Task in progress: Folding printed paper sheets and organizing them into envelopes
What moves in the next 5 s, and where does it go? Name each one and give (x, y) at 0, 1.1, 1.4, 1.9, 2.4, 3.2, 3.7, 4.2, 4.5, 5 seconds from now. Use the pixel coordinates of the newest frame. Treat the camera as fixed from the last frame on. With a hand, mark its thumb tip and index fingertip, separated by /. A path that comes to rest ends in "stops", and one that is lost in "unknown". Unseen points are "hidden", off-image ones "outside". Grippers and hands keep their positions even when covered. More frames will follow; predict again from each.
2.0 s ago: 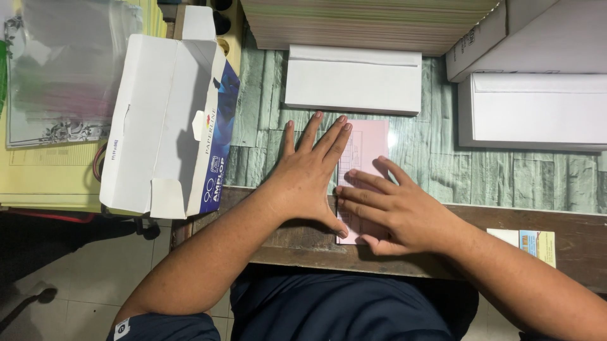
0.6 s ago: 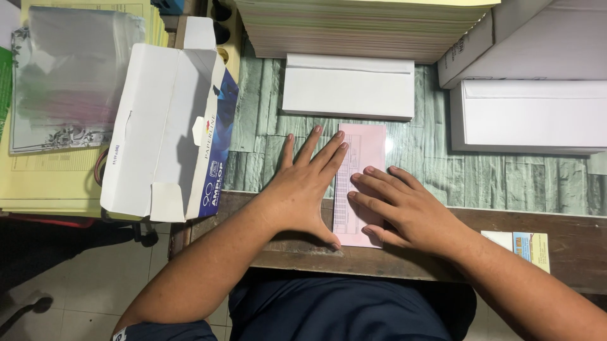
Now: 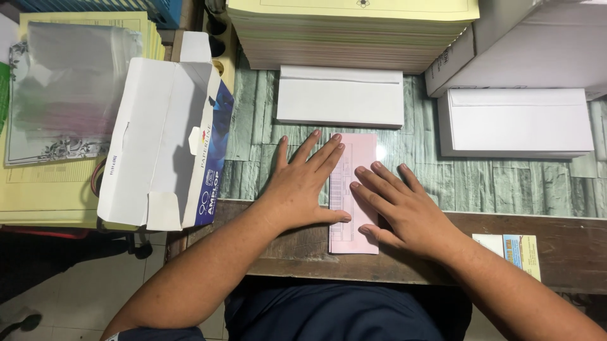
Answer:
folded pink printed sheet: (354, 193) (354, 193) (355, 194) (356, 233) stops
white envelope: (520, 120) (522, 122) (521, 123) (528, 122) (362, 142) (355, 137) (337, 131) (356, 137) (353, 137) (354, 142)
left hand: (350, 223)/(342, 148) (355, 208)/(339, 132) (351, 219)/(347, 147) (351, 223)/(345, 143) (371, 190)/(338, 128) (352, 152)/(349, 145) (308, 135)/(288, 100) (357, 180)/(299, 94) (357, 180)/(292, 89) (351, 177)/(295, 89)
right hand: (360, 229)/(352, 186) (516, 151)/(516, 152) (518, 152)/(524, 152) (543, 149)/(552, 151) (376, 192)/(380, 186) (365, 162)/(374, 121) (370, 158)/(365, 157) (368, 166)/(366, 163) (369, 168)/(368, 165) (364, 167)/(368, 157)

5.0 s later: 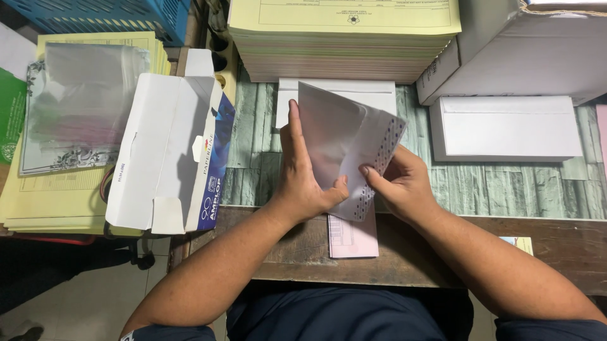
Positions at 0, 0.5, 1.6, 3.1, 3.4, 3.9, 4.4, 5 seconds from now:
folded pink printed sheet: (353, 237) (352, 202) (376, 193) (393, 136) (399, 132) (385, 128) (371, 142) (378, 143)
white envelope: (347, 147) (308, 128) (299, 115) (325, 133) (319, 130) (317, 127) (314, 129) (319, 127)
left hand: (346, 181)/(291, 99) (306, 144)/(258, 80) (306, 124)/(239, 79) (328, 142)/(272, 91) (322, 138)/(265, 89) (327, 141)/(267, 89) (334, 145)/(272, 90) (338, 150)/(277, 89)
right hand: (359, 172)/(362, 162) (361, 190)/(349, 181) (378, 223)/(388, 183) (403, 128)/(391, 106) (417, 127)/(411, 101) (389, 143)/(444, 86) (373, 160)/(417, 96) (379, 158)/(383, 127)

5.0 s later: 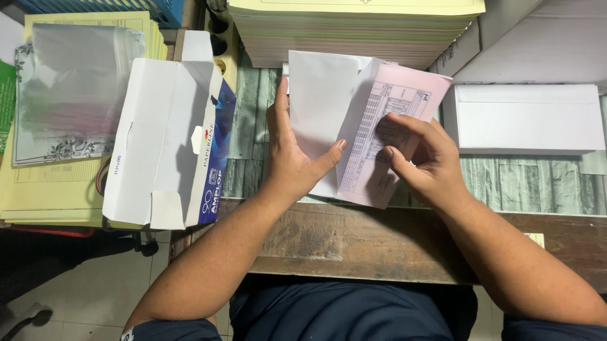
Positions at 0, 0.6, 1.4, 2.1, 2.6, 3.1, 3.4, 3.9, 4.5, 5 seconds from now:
white envelope: (327, 117) (336, 121) (341, 131) (350, 139) (360, 150) (360, 151) (357, 144) (346, 129) (344, 150) (331, 145)
left hand: (346, 142)/(282, 75) (355, 154)/(292, 80) (314, 140)/(287, 91) (329, 144)/(317, 98) (343, 157)/(329, 105) (347, 157)/(330, 107) (348, 157)/(330, 110) (331, 131)/(325, 118) (339, 143)/(328, 125) (329, 143)/(322, 137)
right hand: (389, 150)/(395, 117) (383, 151)/(386, 112) (394, 143)/(415, 82) (382, 147)/(384, 125) (370, 152)/(366, 139) (369, 154)/(368, 150) (377, 151)/(371, 139) (381, 145)/(379, 134) (373, 144)/(383, 140) (342, 199)/(348, 140)

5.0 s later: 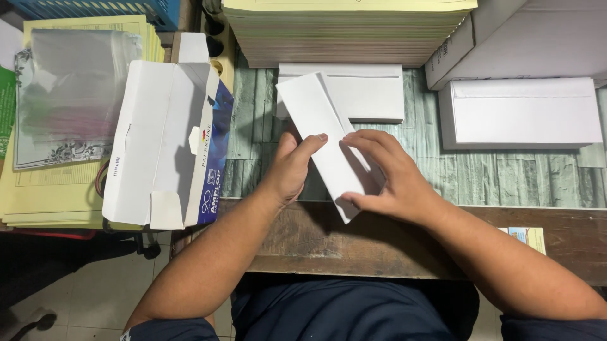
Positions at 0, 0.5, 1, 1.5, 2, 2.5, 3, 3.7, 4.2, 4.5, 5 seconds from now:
white envelope: (327, 144) (333, 82) (342, 91) stops
yellow printed sheet: (350, 5) (350, 5) (350, 5) (350, 5) (350, 5) outside outside (479, 137) (420, 197) (405, 232) (377, 202)
left hand: (325, 143)/(318, 136) (312, 123)/(291, 109) (315, 124)/(264, 83) (306, 113)/(269, 80) (336, 143)/(331, 122) (347, 165)/(351, 155) (353, 170)/(355, 157) (318, 225)/(298, 196) (370, 261)/(404, 213) (342, 235)/(367, 187) (296, 154)/(285, 90)
right hand: (339, 198)/(343, 139) (398, 114)/(387, 105) (390, 130)/(421, 78) (394, 126)/(417, 79) (404, 106)/(394, 93) (459, 18)/(434, 1) (436, 17)/(440, 34) (501, 187)/(502, 176) (398, 261)/(373, 232) (441, 251)/(412, 224) (467, 157)/(465, 125)

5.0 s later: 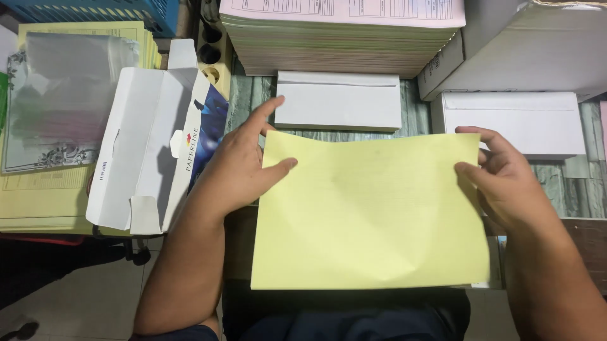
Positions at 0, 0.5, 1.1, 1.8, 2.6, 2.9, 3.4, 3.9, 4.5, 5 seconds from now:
yellow printed sheet: (372, 210) (348, 201) (330, 195) (320, 194) stops
left hand: (293, 162)/(282, 98) (337, 223)/(349, 188) (337, 234)/(352, 187) (355, 219)/(364, 165) (349, 215)/(356, 160) (351, 220)/(355, 160) (351, 221)/(354, 161) (350, 222)/(353, 162) (351, 240)/(354, 160) (350, 239)/(353, 160)
right hand: (459, 167)/(458, 135) (417, 179)/(435, 132) (414, 187)/(429, 179) (371, 211)/(368, 197) (373, 223)/(376, 160) (374, 228)/(376, 160) (374, 230)/(375, 162) (375, 231)/(376, 162) (376, 241)/(373, 163) (379, 270)/(365, 177)

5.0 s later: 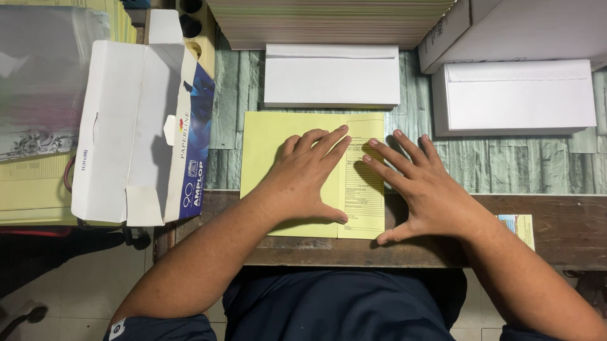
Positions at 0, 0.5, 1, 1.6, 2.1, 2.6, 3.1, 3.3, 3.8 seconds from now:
yellow printed sheet: (313, 174) (313, 174) (312, 175) (314, 175) (312, 175) (313, 176) (325, 172) (333, 154) (345, 191)
left hand: (346, 222)/(348, 139) (345, 223)/(348, 140) (345, 223)/(348, 140) (345, 223)/(346, 141) (343, 223)/(347, 140) (345, 225)/(348, 139) (352, 183)/(328, 98) (273, 146)/(262, 66) (309, 153)/(310, 131)
right hand: (375, 252)/(361, 157) (384, 258)/(377, 245) (390, 209)/(380, 178) (391, 166)/(378, 137) (417, 274)/(396, 249) (374, 180)/(374, 138) (387, 166)/(393, 119) (412, 181)/(407, 169) (402, 203)/(399, 202)

